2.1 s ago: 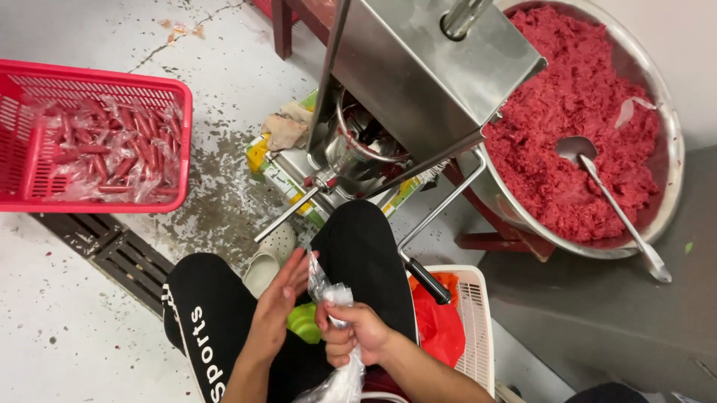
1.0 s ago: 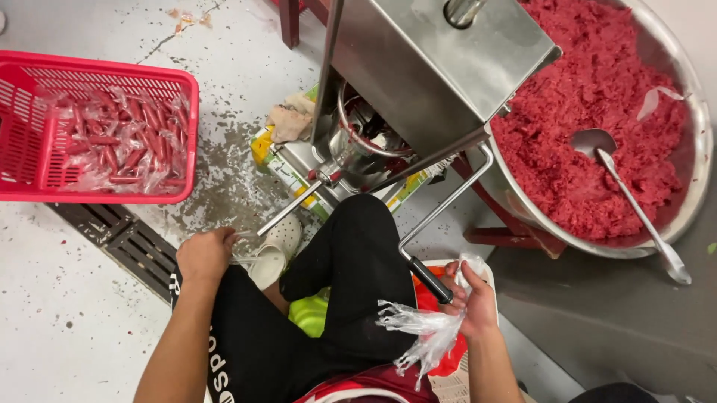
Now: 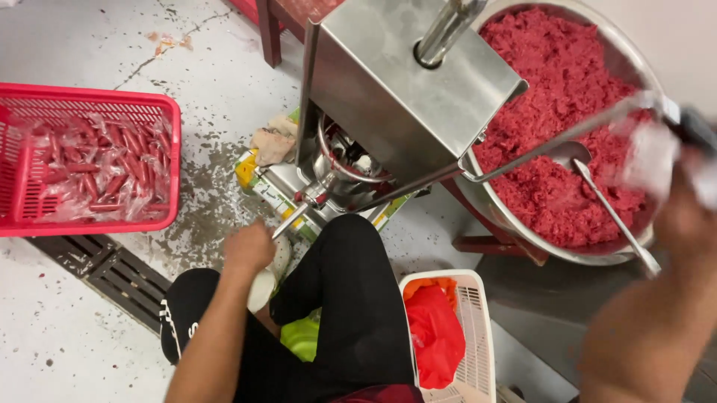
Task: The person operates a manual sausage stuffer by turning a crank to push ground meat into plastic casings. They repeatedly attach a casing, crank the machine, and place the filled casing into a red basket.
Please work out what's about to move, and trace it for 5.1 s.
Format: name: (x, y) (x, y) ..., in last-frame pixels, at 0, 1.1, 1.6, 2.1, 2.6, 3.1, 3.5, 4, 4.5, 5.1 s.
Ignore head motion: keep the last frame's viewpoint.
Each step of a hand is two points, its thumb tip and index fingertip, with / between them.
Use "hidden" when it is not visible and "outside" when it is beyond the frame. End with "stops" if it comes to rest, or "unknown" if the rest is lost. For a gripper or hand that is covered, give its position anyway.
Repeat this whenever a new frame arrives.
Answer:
bundle of clear plastic casings: hidden (477, 343) (429, 274) (349, 344) (334, 347) (333, 351) (386, 374) (444, 316) (476, 188) (413, 284)
metal crank with black grip: hidden (422, 278) (426, 208) (473, 169) (473, 169) (473, 169) (473, 169) (473, 169) (467, 172) (411, 238)
single plastic sausage casing: (280, 228) (247, 262) (251, 255) hidden hidden hidden hidden hidden hidden hidden
single plastic sausage casing: hidden hidden hidden hidden hidden hidden (235, 304) (226, 273) (273, 232) (290, 220)
left hand: (273, 229)/(271, 234) (265, 242)/(266, 258) (253, 262)/(248, 265) (311, 278)/(319, 256) (315, 314)/(345, 298) (299, 307)/(323, 294) (230, 262)/(221, 255) (228, 267)/(224, 255) (277, 235)/(272, 236) (288, 233)/(290, 228)

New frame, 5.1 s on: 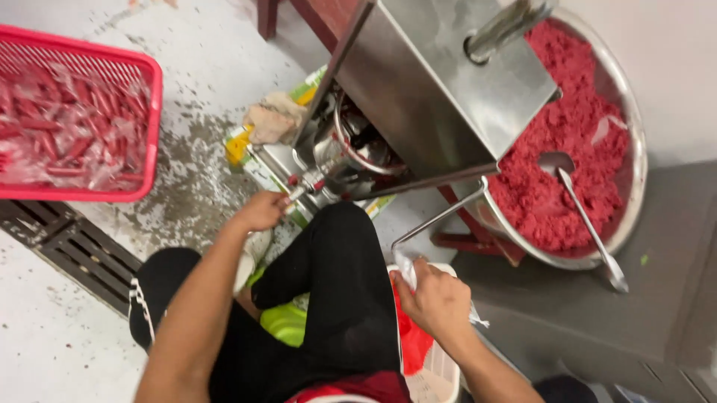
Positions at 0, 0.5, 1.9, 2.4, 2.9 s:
bundle of clear plastic casings: (412, 274) (535, 318) (434, 243) (350, 348) (322, 371)
metal crank with black grip: (419, 229) (501, 250) (432, 200) stops
single plastic sausage casing: (285, 203) (265, 220) (165, 183) hidden hidden
left hand: (282, 216)/(284, 210) (275, 220)/(271, 227) (163, 199)/(145, 200) (326, 289)/(346, 283) (224, 268)/(245, 267)
right hand: (398, 276)/(418, 274) (524, 338)/(532, 335) (424, 266)/(432, 243) (338, 323)/(326, 326) (314, 330)/(303, 347)

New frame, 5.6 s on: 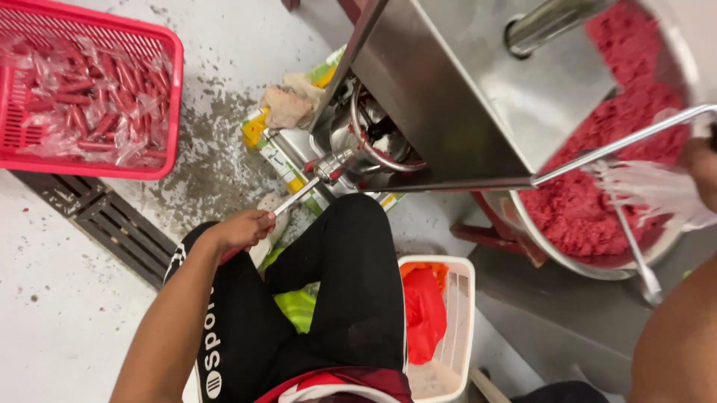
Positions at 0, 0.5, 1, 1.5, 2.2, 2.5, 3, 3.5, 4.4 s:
bundle of clear plastic casings: (655, 190) (406, 312) (344, 368) (331, 383) (323, 392) (455, 327) (451, 284) (437, 268) (430, 254)
metal crank with black grip: (650, 129) (446, 243) (445, 207) (445, 207) (445, 207) (445, 207) (443, 208) stops
single plastic sausage casing: hidden hidden hidden hidden (240, 296) (220, 250) (228, 244) (232, 240) (247, 236)
left hand: (276, 214)/(268, 233) (229, 235)/(227, 235) (336, 306)/(357, 278) (275, 290)/(299, 282) (195, 247)/(201, 248) (227, 239)/(221, 228) (228, 239)/(222, 232) (235, 241)/(225, 232) (257, 226)/(260, 229)
right hand: (687, 143)/(690, 154) (399, 291)/(423, 292) (350, 343)/(343, 332) (315, 358)/(305, 351) (328, 379)/(330, 395) (494, 298)/(478, 284) (469, 238)/(459, 235) (454, 236)/(442, 241) (452, 240)/(435, 243)

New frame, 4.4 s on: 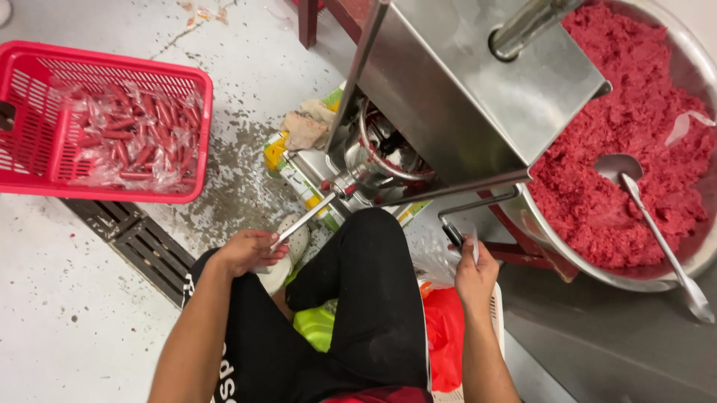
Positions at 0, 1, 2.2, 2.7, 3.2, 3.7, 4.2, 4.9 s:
bundle of clear plastic casings: (448, 257) (695, 230) outside (422, 290) (364, 378) (353, 384) (447, 357) (466, 293)
metal crank with black grip: (454, 210) (655, 194) (672, 127) (443, 235) (446, 223) stops
single plastic sausage casing: (271, 246) (309, 216) (272, 243) hidden hidden hidden hidden hidden
single plastic sausage casing: hidden hidden hidden hidden hidden (326, 315) (242, 273) (260, 263)
left hand: (281, 236)/(283, 240) (308, 223)/(303, 232) (265, 248)/(266, 252) (282, 228)/(264, 206) (341, 304)/(383, 303) (306, 296)/(326, 294) (248, 247)/(241, 238) (266, 256)/(262, 246)
right hand: (469, 242)/(452, 246) (708, 258)/outside outside/(679, 155) (468, 255)/(448, 253) (378, 337)/(360, 357) (343, 348)/(334, 359) (472, 322)/(453, 334) (486, 269)/(477, 270)

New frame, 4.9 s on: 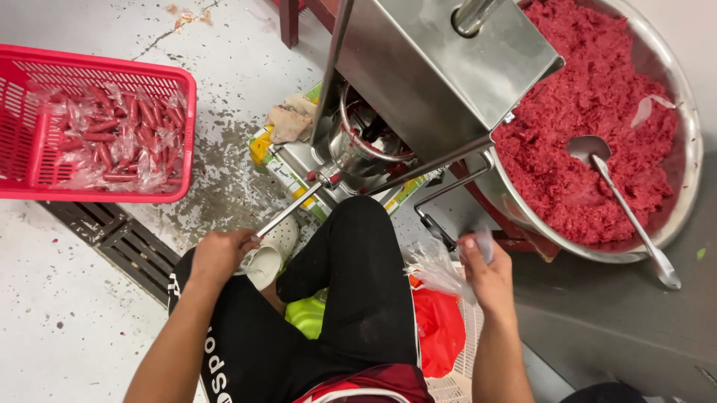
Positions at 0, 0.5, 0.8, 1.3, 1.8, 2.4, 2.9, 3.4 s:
bundle of clear plastic casings: (450, 266) (440, 263) (437, 266) (435, 253) (658, 145) (438, 269) (498, 210) (458, 306)
metal crank with black grip: (430, 199) (431, 200) (430, 199) (429, 201) (608, 117) (446, 202) (505, 178) (458, 233)
single plastic sausage casing: (251, 253) (243, 253) (242, 245) (270, 228) (291, 213) (264, 239) (273, 226) (95, 154)
left hand: (256, 246)/(253, 236) (240, 246)/(241, 234) (241, 242)/(240, 231) (275, 230)/(271, 227) (288, 217)/(285, 224) (294, 211)/(297, 220) (281, 222)/(278, 234) (151, 173)/(110, 149)
right hand: (467, 241)/(459, 244) (447, 228)/(444, 231) (445, 229)/(439, 240) (428, 240)/(428, 246) (669, 129)/(659, 126) (442, 232)/(444, 244) (514, 171)/(530, 179) (476, 304)/(480, 287)

